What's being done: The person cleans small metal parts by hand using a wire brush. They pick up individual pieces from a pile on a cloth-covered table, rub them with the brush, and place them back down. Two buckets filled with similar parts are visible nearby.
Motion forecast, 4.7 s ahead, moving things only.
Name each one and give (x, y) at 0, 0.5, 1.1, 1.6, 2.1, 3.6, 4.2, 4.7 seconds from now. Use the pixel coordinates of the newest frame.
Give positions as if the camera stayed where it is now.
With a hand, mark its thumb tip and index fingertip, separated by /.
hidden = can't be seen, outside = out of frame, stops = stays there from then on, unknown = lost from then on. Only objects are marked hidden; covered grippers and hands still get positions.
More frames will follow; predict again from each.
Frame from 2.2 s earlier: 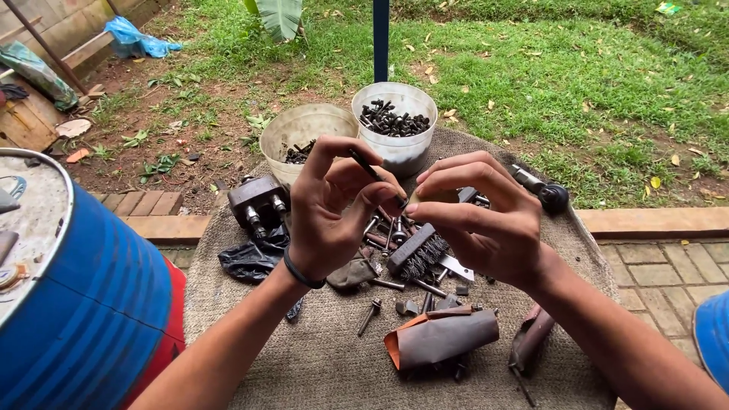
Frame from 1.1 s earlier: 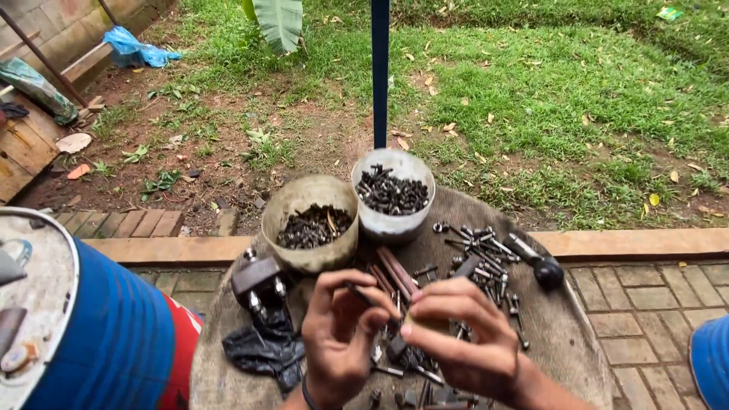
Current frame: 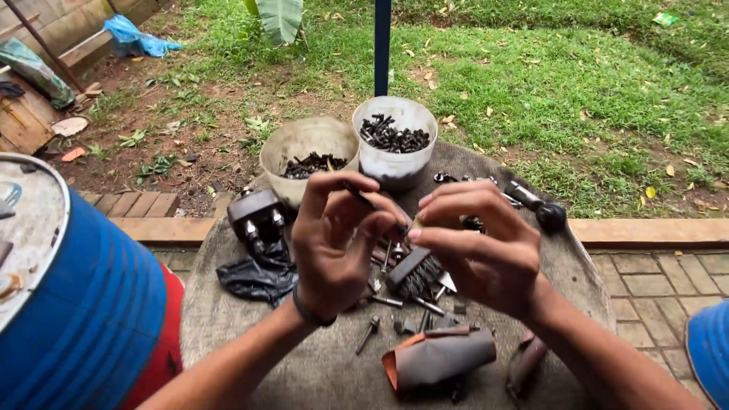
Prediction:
long dark bolt: (374, 207) (383, 207) (378, 208) (384, 209) (380, 215) stops
olive piece of sandpaper: (419, 224) (422, 223) (415, 226) (421, 225) (422, 229) (434, 266) (439, 259) (440, 259)
left hand: (389, 213)/(370, 191) (396, 211)/(380, 190) (390, 211)/(371, 194) (404, 214)/(383, 194) (399, 222)/(384, 216) (398, 223)/(385, 222) (397, 223)/(389, 223) (402, 222)/(391, 222)
right hand: (425, 246)/(413, 239) (434, 238)/(416, 234) (425, 240)/(411, 237) (428, 241)/(420, 236) (428, 250)/(417, 245) (400, 275)/(404, 276) (399, 262)/(412, 266) (401, 263)/(414, 256)

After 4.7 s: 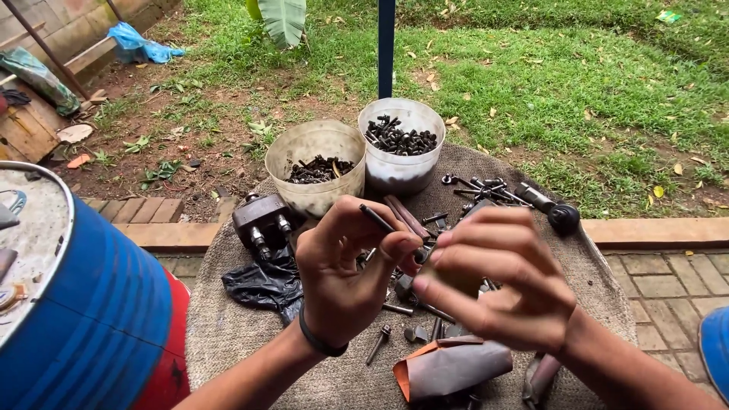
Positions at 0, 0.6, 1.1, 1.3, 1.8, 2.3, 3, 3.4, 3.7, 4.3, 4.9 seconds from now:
olive piece of sandpaper: (453, 277) (464, 257) (453, 287) (464, 265) (457, 275) (457, 288) (468, 274) (460, 288) (463, 280) (465, 282) (451, 303)
right hand: (409, 277)/(425, 273) (444, 268)/(430, 268) (413, 288)/(421, 294) (429, 269)/(430, 275) (419, 280)/(424, 281) (414, 290)/(434, 276) (423, 274)/(449, 259) (418, 285)/(438, 274) (422, 283)/(445, 263) (420, 285)/(444, 273) (410, 301)/(427, 297)

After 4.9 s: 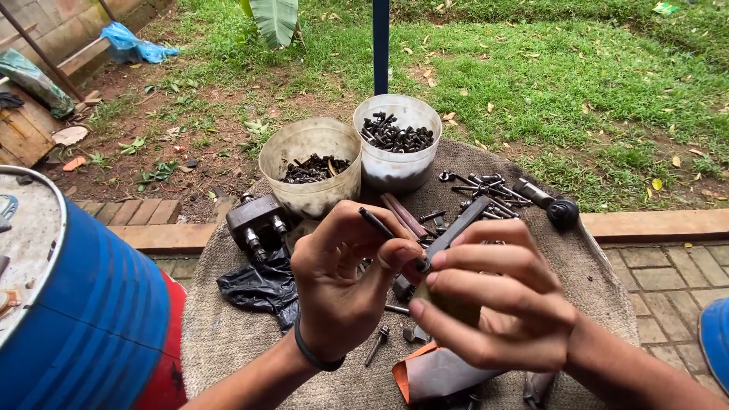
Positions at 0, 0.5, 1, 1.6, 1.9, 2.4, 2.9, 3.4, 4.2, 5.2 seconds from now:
olive piece of sandpaper: (450, 304) (465, 279) (469, 281) (467, 277) (471, 268) (466, 279) (455, 295) (451, 301) (454, 300) (469, 279)
right hand: (408, 303)/(425, 299) (421, 277)/(448, 264) (421, 279)/(441, 277) (421, 276)/(441, 274) (426, 266)/(441, 271) (424, 280)/(450, 263) (416, 293)/(443, 280) (414, 299)/(437, 288) (412, 297)/(439, 286) (425, 275)/(452, 273)

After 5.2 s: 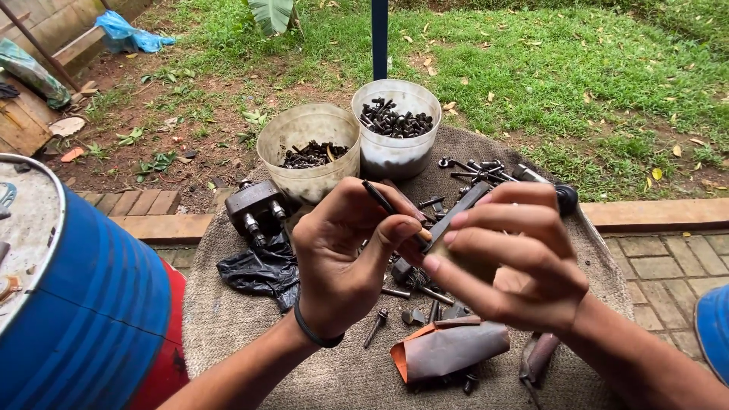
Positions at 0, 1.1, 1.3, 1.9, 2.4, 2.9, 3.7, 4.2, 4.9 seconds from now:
long dark bolt: (394, 213) (396, 201) (393, 197) (446, 232) stops
olive piece of sandpaper: (467, 260) (472, 267) (473, 262) (488, 251) (496, 237) (485, 256) (477, 254) (469, 275) (491, 237)
left hand: (411, 216)/(406, 213) (405, 202)/(417, 172) (406, 200)/(409, 187) (445, 252)/(447, 233) (436, 234)/(451, 237) (434, 243)/(450, 235) (432, 239)/(446, 227) (431, 239)/(445, 229) (435, 234)/(444, 231)
right hand: (423, 256)/(450, 253) (426, 263)/(462, 252) (428, 255)/(440, 268) (456, 246)/(451, 254) (471, 255)/(457, 242) (454, 260)/(444, 263) (447, 262)/(436, 261) (437, 272)/(433, 281) (470, 256)/(455, 243)

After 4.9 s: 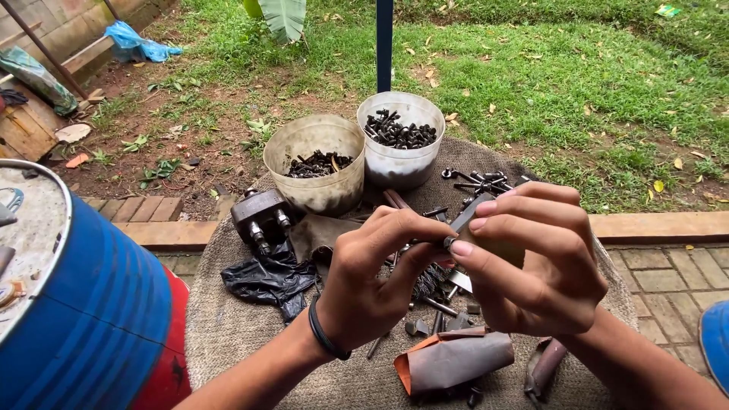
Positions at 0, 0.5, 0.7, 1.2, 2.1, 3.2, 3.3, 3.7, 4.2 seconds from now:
olive piece of sandpaper: (496, 245) (488, 265) (476, 283) (490, 273) (486, 279) (499, 263) (489, 283) (494, 277) (488, 290)
left hand: (439, 242)/(448, 239) (439, 244)/(451, 240) (443, 244)/(452, 245) (442, 245)/(454, 244) (442, 246)/(454, 244) (444, 253)/(458, 245) stops
right hand: (475, 264)/(460, 251) (451, 268)/(450, 266) (444, 277)/(443, 291) (452, 268)/(456, 271) (444, 272)/(457, 272) (475, 271)/(463, 265) (445, 274)/(458, 284) (452, 265)/(464, 272) (447, 278)/(458, 292)

